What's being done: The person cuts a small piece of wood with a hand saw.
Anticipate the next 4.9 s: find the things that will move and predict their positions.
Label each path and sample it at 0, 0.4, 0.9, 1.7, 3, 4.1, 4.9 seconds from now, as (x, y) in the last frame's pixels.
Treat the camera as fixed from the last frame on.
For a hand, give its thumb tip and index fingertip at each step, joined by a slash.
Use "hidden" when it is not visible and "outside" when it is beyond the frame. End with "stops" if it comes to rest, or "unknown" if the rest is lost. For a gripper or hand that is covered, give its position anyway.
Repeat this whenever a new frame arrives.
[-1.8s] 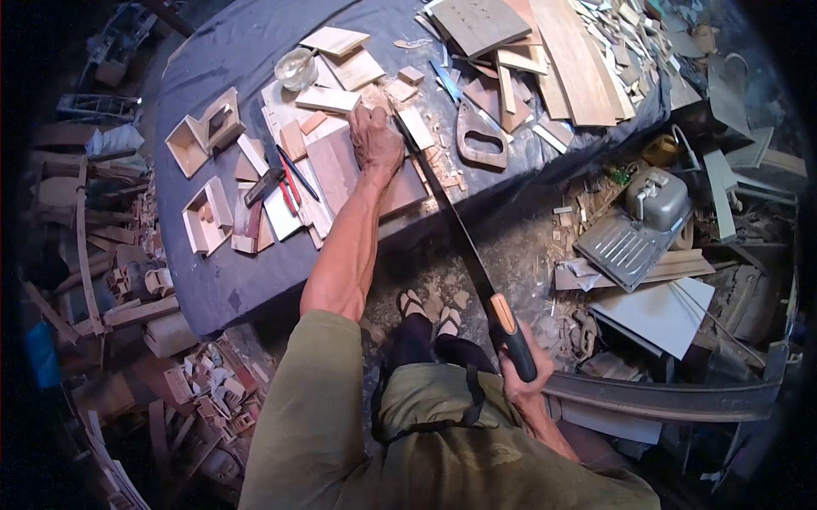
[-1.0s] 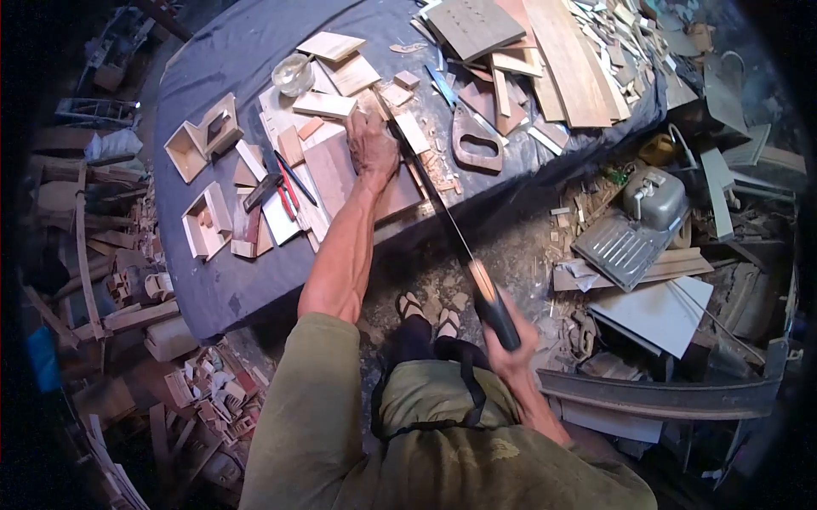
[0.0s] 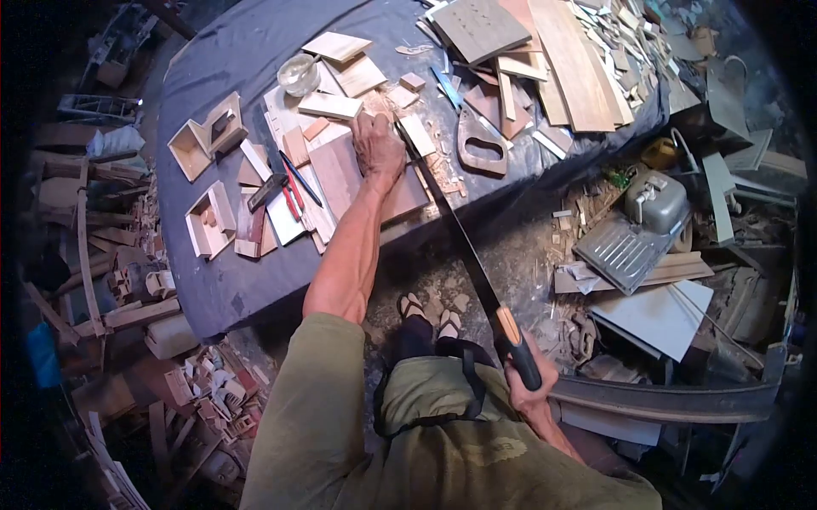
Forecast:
hand saw with black and orange handle: (475, 265) (472, 257) (454, 210) (452, 208) (472, 249) (524, 252) (527, 248)
left hand: (387, 131)/(384, 118) (387, 130)/(386, 124) (384, 130)/(383, 125) (384, 121)/(383, 115) (402, 162)/(388, 136) (396, 137)/(382, 99) (396, 155)/(402, 143)
right hand: (510, 352)/(516, 318) (506, 355)/(519, 319) (494, 312)/(503, 272) (490, 318)/(501, 276) (506, 343)/(517, 306) (542, 361)/(561, 325) (546, 355)/(565, 319)

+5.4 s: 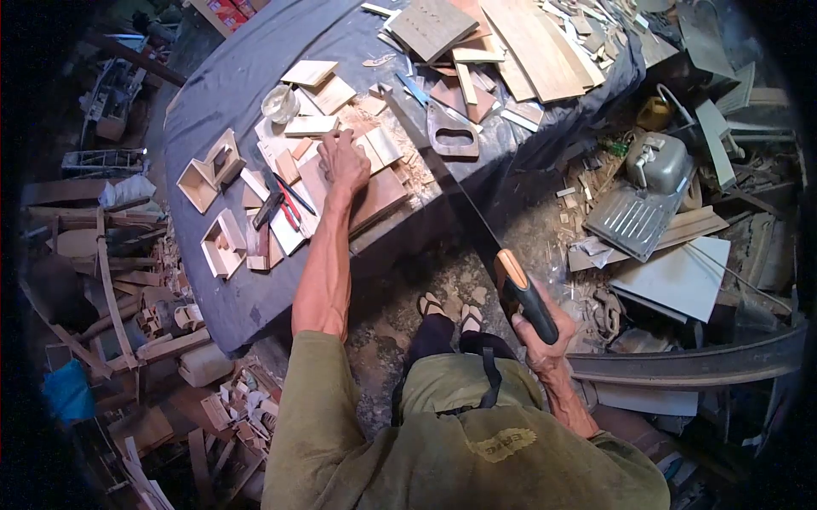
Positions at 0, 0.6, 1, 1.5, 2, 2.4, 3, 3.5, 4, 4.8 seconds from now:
hand saw with black and orange handle: (470, 217) (446, 222) (448, 230) (446, 234) (433, 232) (415, 204) (427, 224) (425, 221) (413, 209) (409, 208)
left hand: (360, 150)/(350, 136) (367, 147)/(360, 131) (366, 147)/(360, 131) (373, 159)/(362, 141) (382, 171)/(364, 148) (379, 172)/(367, 146) (378, 169)/(369, 147) (369, 156)/(367, 149) (367, 160)/(365, 149) (375, 166)/(367, 151)
right hand: (518, 319)/(531, 277) (500, 316)/(509, 274) (499, 326)/(508, 285) (497, 331)/(503, 290) (480, 325)/(493, 287) (468, 293)/(475, 251) (478, 319)/(487, 276) (479, 316)/(487, 274) (471, 305)/(474, 260) (461, 298)/(470, 254)

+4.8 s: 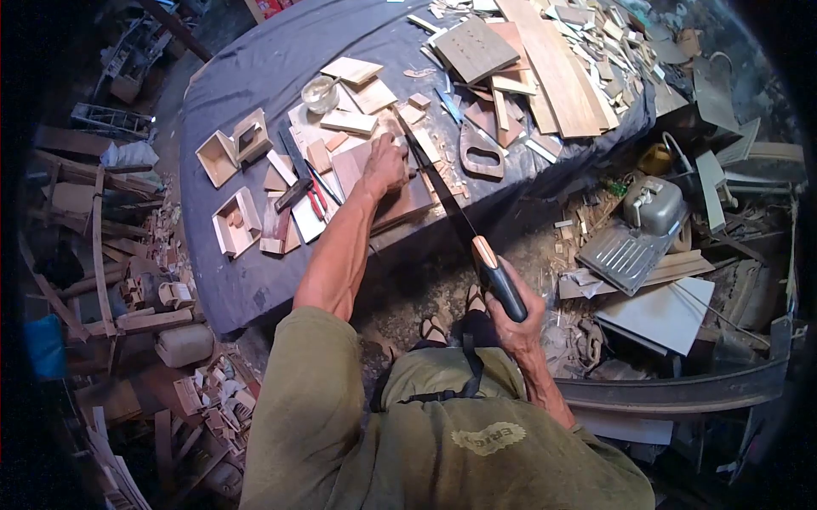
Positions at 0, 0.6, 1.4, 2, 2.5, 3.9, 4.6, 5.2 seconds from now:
hand saw with black and orange handle: (454, 212) (466, 235) (453, 210) (452, 210) (468, 238) (464, 204) (464, 200) (479, 229)
left hand: (409, 170)/(403, 155) (409, 171)/(398, 156) (407, 169)/(400, 154) (401, 171)/(399, 161) (401, 167)/(399, 155) (416, 165)/(407, 131) (412, 164)/(401, 138) (411, 167)/(399, 146)
right hand: (491, 298)/(503, 259) (502, 323)/(514, 282) (488, 299)/(496, 258) (491, 303)/(500, 262) (500, 319)/(511, 279) (499, 291)/(511, 251) (502, 284)/(510, 242) (520, 314)/(530, 273)

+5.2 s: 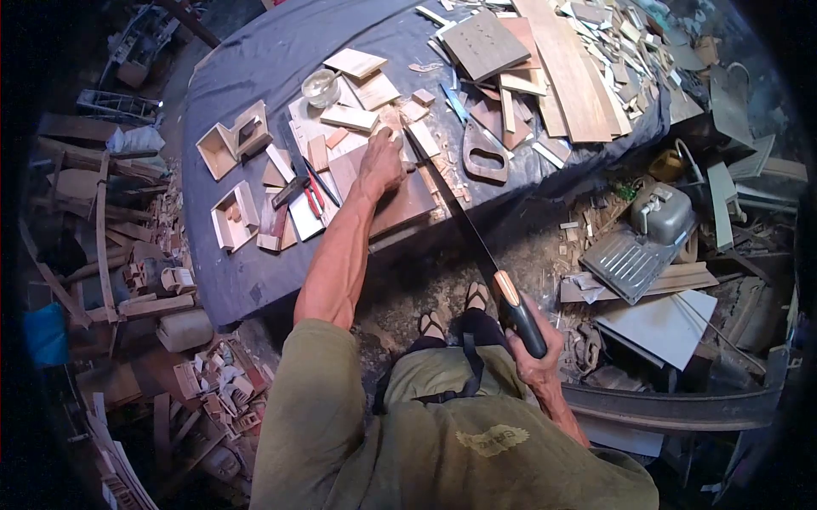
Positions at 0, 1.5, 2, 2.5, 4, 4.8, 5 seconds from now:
hand saw with black and orange handle: (474, 241) (457, 210) (460, 215) (474, 244) (456, 211) (451, 200) (467, 239)
right hand: (511, 331)/(524, 291) (494, 299)/(502, 257) (498, 304)/(505, 264) (510, 332)/(521, 294) (487, 305)/(499, 267) (485, 291)/(495, 251) (496, 322)/(507, 286)

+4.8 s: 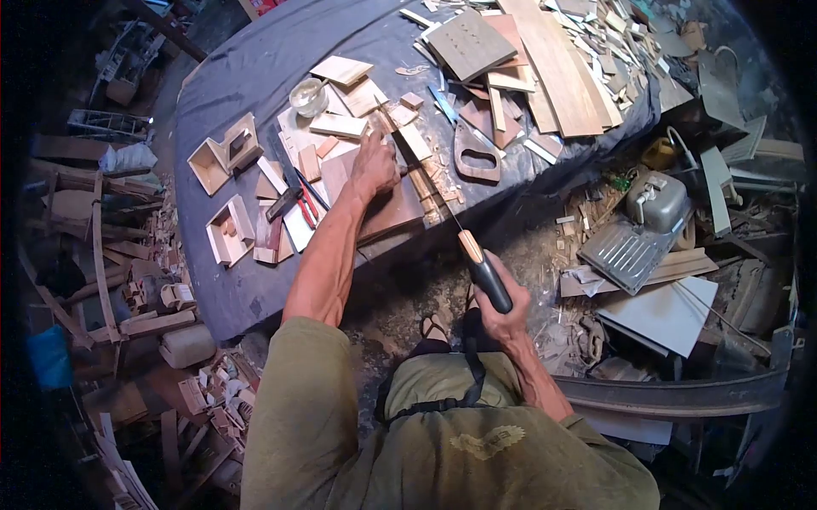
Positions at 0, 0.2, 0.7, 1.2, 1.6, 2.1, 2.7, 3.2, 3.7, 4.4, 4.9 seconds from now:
hand saw with black and orange handle: (444, 204) (462, 242) (455, 220) (439, 198) (448, 210) (450, 210) (445, 201) (456, 215) (466, 239) (479, 237) (497, 216)
left hand: (393, 169)/(388, 158) (394, 171)/(388, 158) (395, 167)/(388, 156) (395, 166)/(390, 158) (397, 167)/(389, 154) (397, 166)/(389, 151) (396, 170)/(389, 156) (394, 171)/(389, 157) (400, 168)/(389, 153) (404, 177)/(377, 133) (415, 212)/(395, 169)
right hand: (484, 293)/(491, 252) (497, 323)/(505, 287) (492, 303)/(499, 268) (474, 281)/(481, 243) (487, 292)/(494, 256) (488, 294)/(496, 257) (484, 285)/(488, 247) (496, 300)/(502, 262) (503, 321)/(510, 285) (516, 325)/(527, 289) (536, 306)/(547, 268)

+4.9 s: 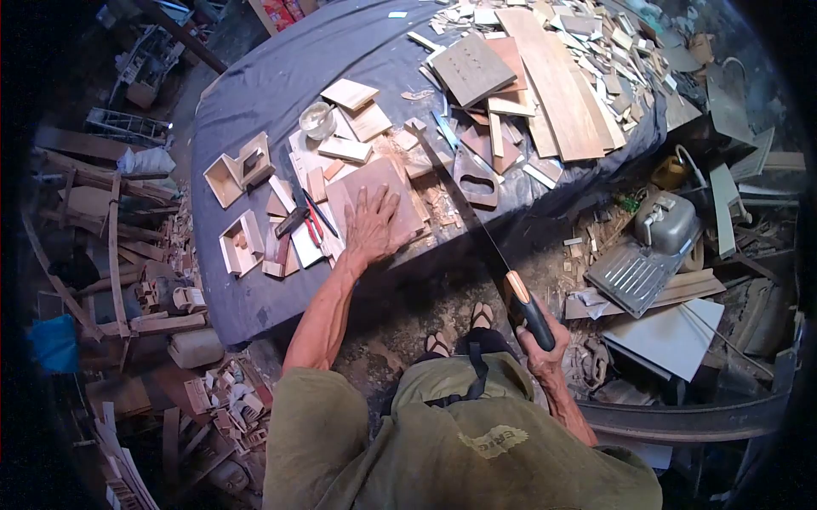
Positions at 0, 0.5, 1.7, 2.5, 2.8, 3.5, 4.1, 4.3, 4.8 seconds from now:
hand saw with black and orange handle: (485, 242) (513, 237) (493, 203) (471, 201) (470, 204) (456, 228) (452, 238) (452, 242) (455, 254)
small pale wood piece: (408, 166) (434, 171) (411, 176) (398, 174) (393, 173) (400, 182) stops
left hand: (412, 236)/(394, 194) (436, 183)/(422, 152) (393, 185)/(396, 176) (380, 170)/(384, 167) (378, 171)/(385, 167) (383, 177)/(379, 167) (397, 203)/(386, 171) stops
right hand: (520, 330)/(532, 294) (549, 326)/(558, 288) (527, 292)/(542, 255) (504, 295)/(519, 256) (502, 297)/(518, 258) (489, 320)/(505, 281) (489, 333)/(504, 292) (490, 334)/(503, 293) (495, 344)/(508, 304)

